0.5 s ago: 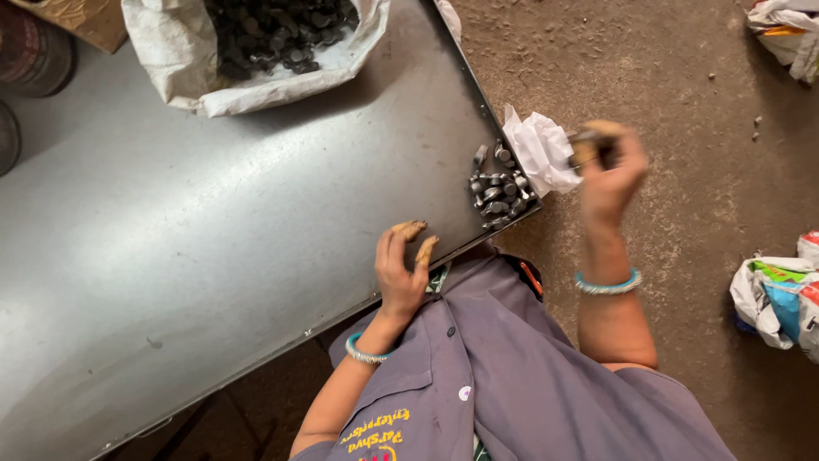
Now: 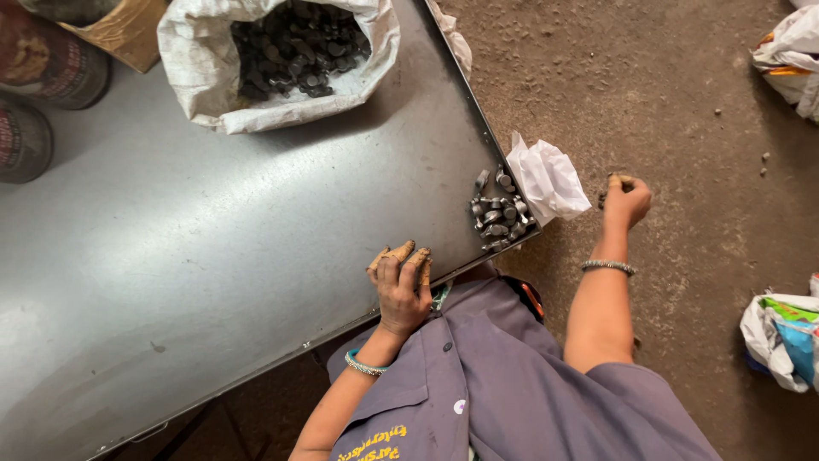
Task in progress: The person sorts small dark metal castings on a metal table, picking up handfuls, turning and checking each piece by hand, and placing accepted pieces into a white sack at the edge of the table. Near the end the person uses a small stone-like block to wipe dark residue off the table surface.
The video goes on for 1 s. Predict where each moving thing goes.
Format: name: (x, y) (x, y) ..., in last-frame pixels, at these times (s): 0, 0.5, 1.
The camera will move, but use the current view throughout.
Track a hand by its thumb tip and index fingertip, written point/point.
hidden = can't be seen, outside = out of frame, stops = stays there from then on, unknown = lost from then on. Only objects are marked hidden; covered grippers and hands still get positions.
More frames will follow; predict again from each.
left hand: (424, 268)/(422, 255) (428, 258)/(427, 244) (430, 251)/(425, 236)
right hand: (613, 161)/(624, 163) (430, 214)/(416, 204) (323, 320)/(319, 324)

